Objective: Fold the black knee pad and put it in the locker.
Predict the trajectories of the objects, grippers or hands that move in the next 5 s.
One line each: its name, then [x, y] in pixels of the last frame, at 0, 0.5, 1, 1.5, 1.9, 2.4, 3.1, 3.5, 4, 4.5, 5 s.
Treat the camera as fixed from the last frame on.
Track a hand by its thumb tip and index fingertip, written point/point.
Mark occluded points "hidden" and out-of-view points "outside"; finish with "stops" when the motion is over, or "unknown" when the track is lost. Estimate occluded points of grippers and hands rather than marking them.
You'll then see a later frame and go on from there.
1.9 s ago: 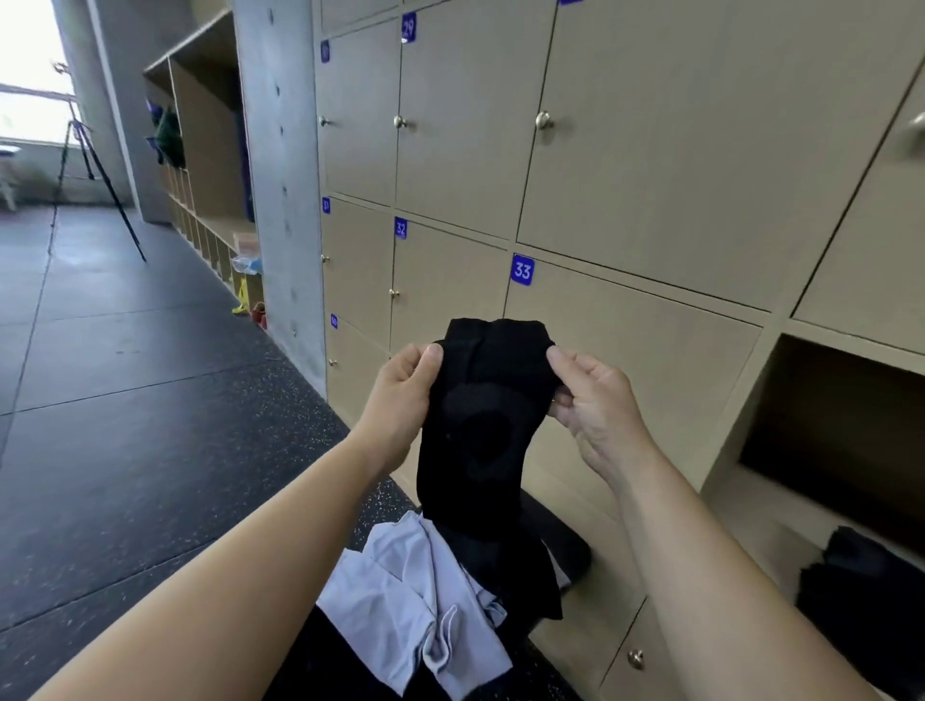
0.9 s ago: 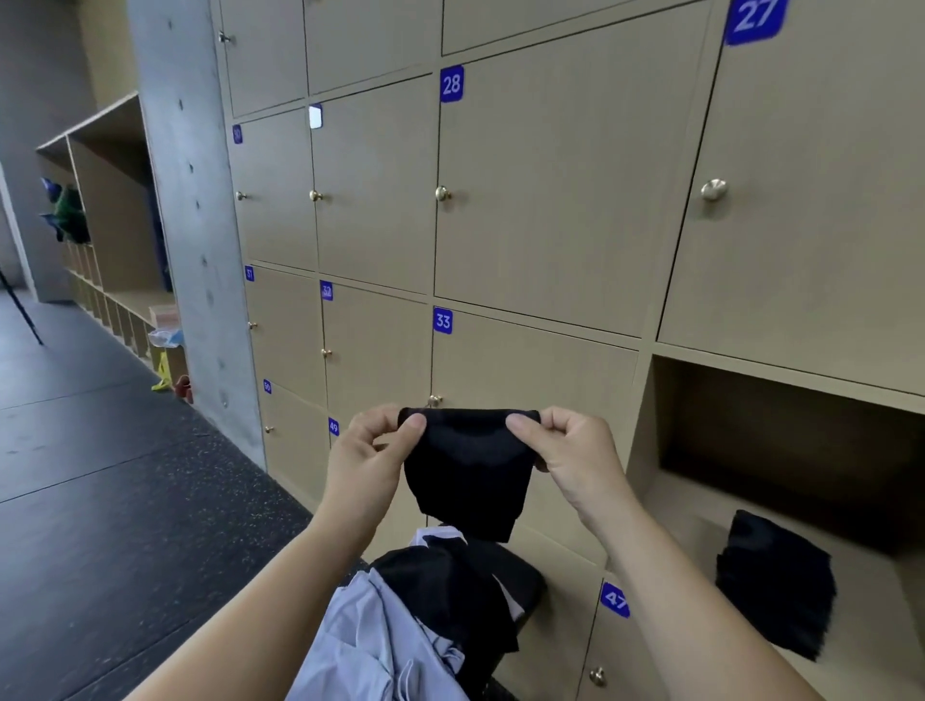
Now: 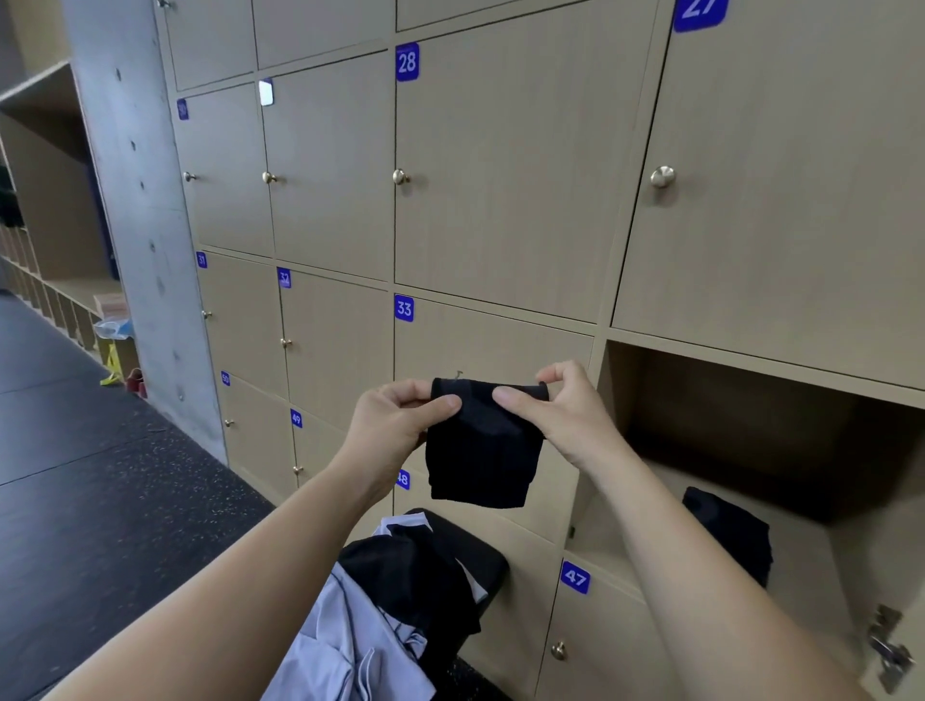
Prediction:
black knee pad: [484, 442] [497, 452] [522, 477] [580, 485] [651, 557] [707, 526] [717, 537] [716, 540] [714, 558] [725, 539] [725, 539]
left hand: [453, 403]/[456, 399] [481, 408]/[487, 400] [532, 421]/[531, 409] [567, 433]/[572, 458] [644, 490]/[642, 526] [682, 493]/[682, 500] [702, 492]/[703, 494] [719, 496]/[708, 476] [709, 511]/[696, 493] [668, 493]/[660, 469] [556, 500]/[546, 468]
right hand: [497, 389]/[535, 378] [578, 396]/[606, 428] [543, 417]/[540, 438] [625, 445]/[611, 462] [712, 540]/[712, 578] [759, 520]/[755, 533] [767, 527]/[767, 529] [742, 508]/[752, 494] [756, 528]/[755, 523] [753, 513]/[772, 494] [656, 494]/[671, 461]

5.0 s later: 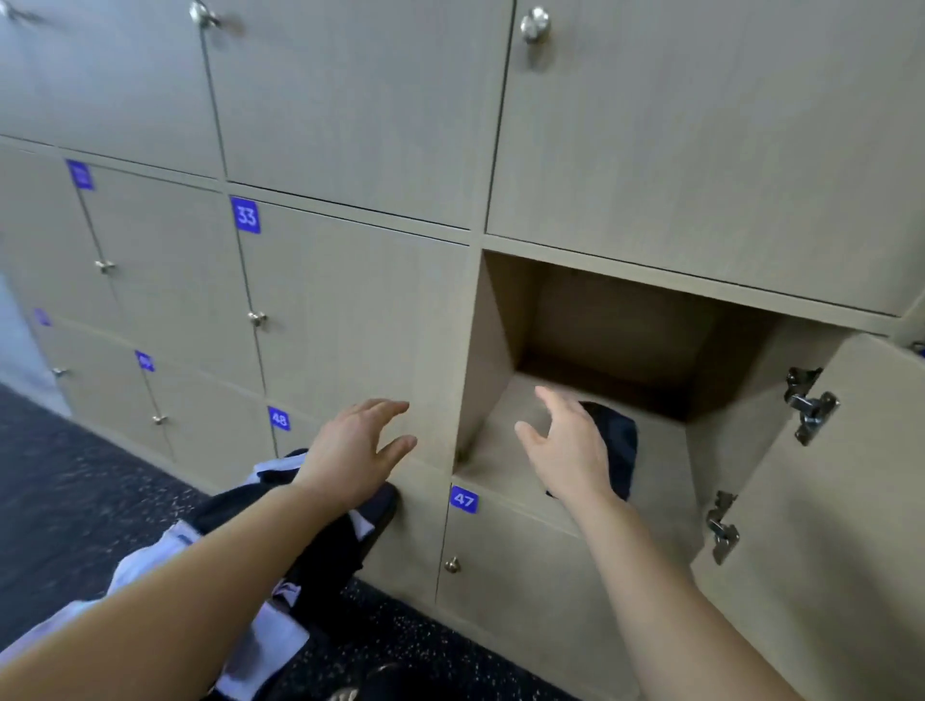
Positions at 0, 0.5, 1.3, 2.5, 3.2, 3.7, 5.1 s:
black knee pad: [267, 499] [267, 499] [291, 526] [306, 425] [297, 428] [309, 343] [334, 417]
left hand: [413, 434]/[406, 399] [140, 604]/[134, 562] [245, 485]/[238, 478] [250, 405]/[246, 407] [235, 338]/[253, 343] [251, 280]/[260, 252] [329, 346]/[299, 369]
right hand: [521, 416]/[539, 380] [283, 547]/[293, 507] [306, 481]/[313, 470] [321, 390]/[314, 387] [326, 344]/[323, 350] [323, 351]/[317, 344] [373, 326]/[336, 337]

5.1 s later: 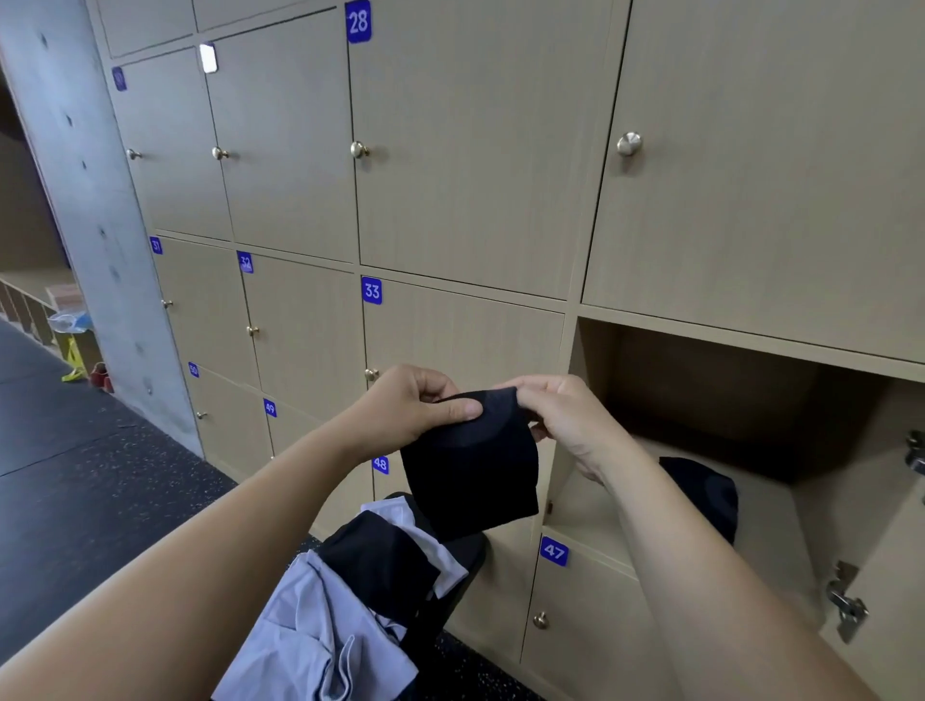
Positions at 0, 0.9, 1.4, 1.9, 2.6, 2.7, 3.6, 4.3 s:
black knee pad: [473, 463] [575, 504] [677, 553] [664, 581] [694, 482] [693, 488] [687, 521] [674, 502]
left hand: [479, 406]/[457, 423] [551, 447]/[555, 488] [652, 489]/[649, 535] [640, 535]/[653, 552] [673, 447]/[674, 451] [671, 452]/[671, 457] [685, 478]/[671, 460] [599, 456]/[588, 424]
right hand: [509, 389]/[483, 398] [628, 489]/[613, 494] [760, 535]/[743, 573] [708, 548]/[711, 560] [734, 470]/[732, 467] [732, 475]/[728, 471] [715, 484]/[725, 480] [677, 453]/[688, 426]

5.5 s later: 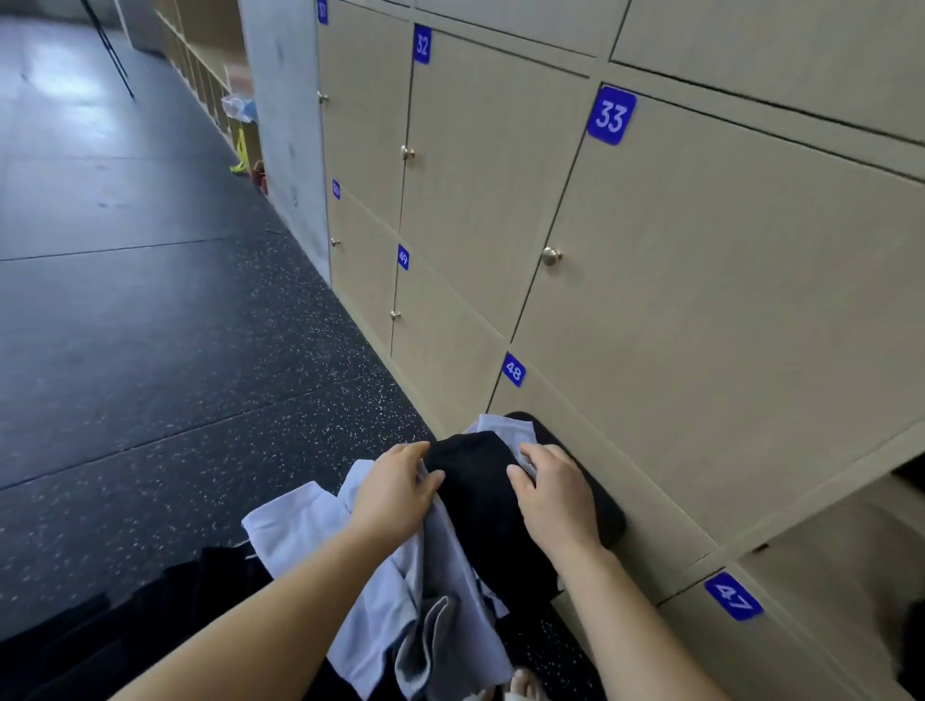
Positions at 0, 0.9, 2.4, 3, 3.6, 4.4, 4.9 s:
black knee pad: [480, 506] [478, 498] outside outside outside outside outside
left hand: [438, 470]/[428, 443] [438, 450]/[425, 432] outside outside outside outside outside
right hand: [512, 462]/[520, 443] [482, 426]/[477, 420] outside outside outside outside outside

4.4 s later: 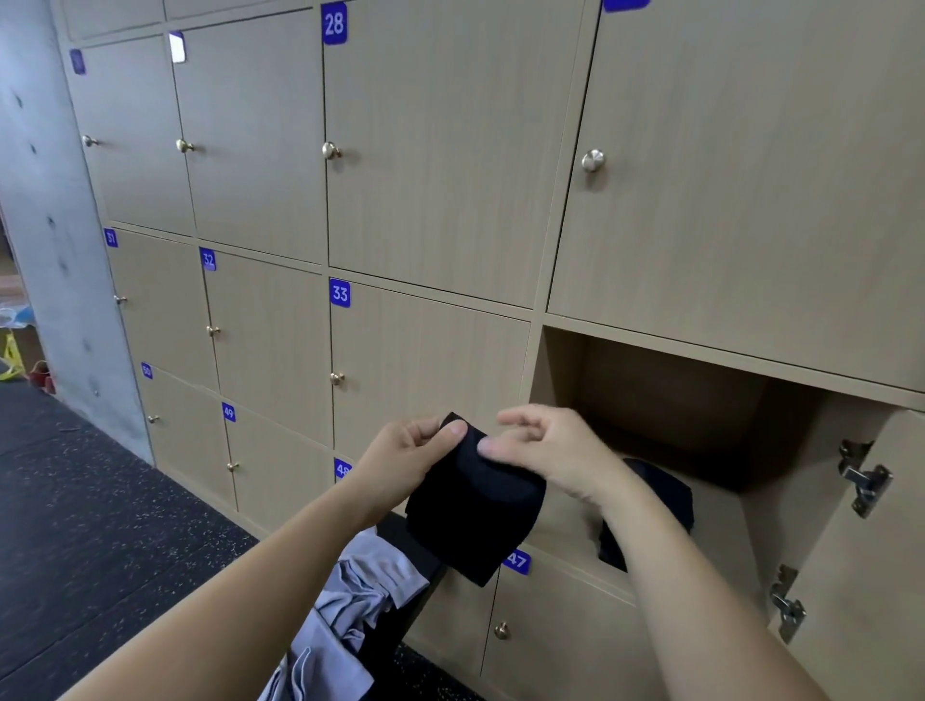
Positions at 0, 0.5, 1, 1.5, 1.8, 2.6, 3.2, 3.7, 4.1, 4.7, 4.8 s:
black knee pad: [476, 500] [466, 447] [507, 472] [574, 528] [634, 571] [660, 462] [655, 487] [653, 500] [651, 500] [659, 492] [659, 492]
left hand: [464, 424]/[471, 456] [415, 406]/[452, 426] [472, 399]/[479, 436] [542, 475]/[528, 519] [597, 521]/[584, 561] [634, 440]/[638, 444] [631, 463]/[625, 452] [649, 476]/[640, 458] [643, 474]/[633, 458] [639, 509]/[606, 456] [637, 526]/[599, 472]
right hand: [480, 446]/[489, 427] [496, 408]/[496, 430] [553, 419]/[546, 464] [601, 497]/[594, 517] [675, 570]/[698, 614] [691, 460]/[692, 468] [698, 484]/[699, 481] [671, 486]/[679, 476] [672, 483]/[682, 471] [678, 515]/[700, 473] [677, 530]/[699, 486]

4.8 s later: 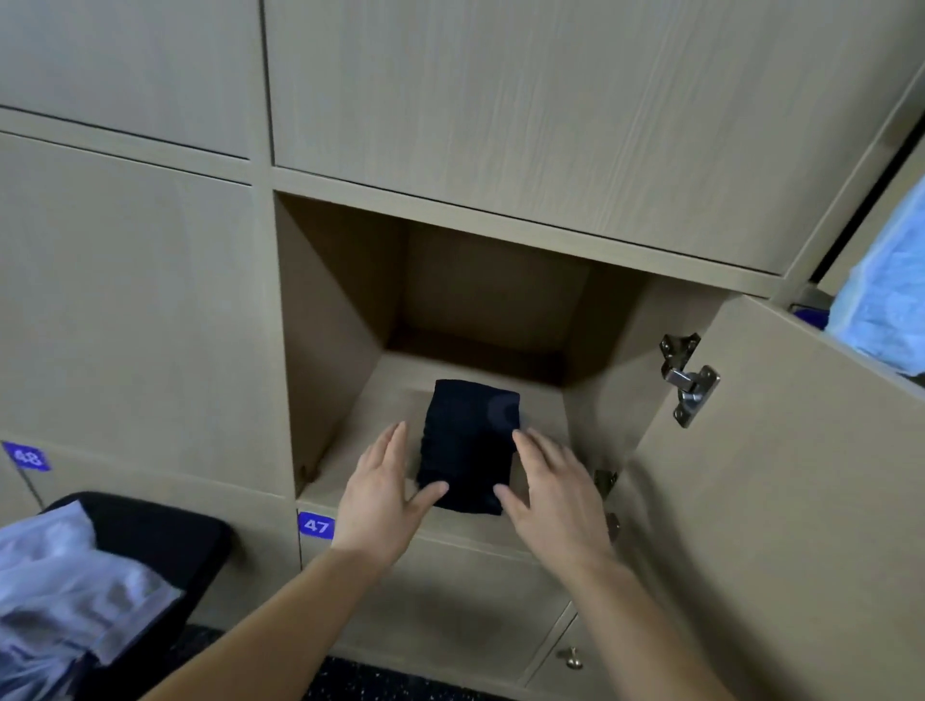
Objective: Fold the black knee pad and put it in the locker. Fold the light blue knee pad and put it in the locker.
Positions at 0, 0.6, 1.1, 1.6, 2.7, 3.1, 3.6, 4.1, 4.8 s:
black knee pad: [471, 429] [466, 424] [485, 418] [519, 399] [549, 396] [552, 400] [552, 400] hidden hidden
stack of folded black knee pads: [467, 496] [447, 486] [474, 476] [503, 445] [525, 432] [544, 447] [544, 447] hidden hidden
left hand: [446, 476]/[400, 410] [466, 497]/[428, 433] [476, 488]/[452, 421] [509, 461]/[488, 395] [480, 413]/[478, 373] [334, 434]/[315, 386] outside outside outside
right hand: [492, 473]/[517, 411] [461, 483]/[473, 420] [493, 462]/[495, 413] [528, 406]/[529, 366] [547, 408]/[561, 379] [453, 415]/[473, 379] outside outside outside

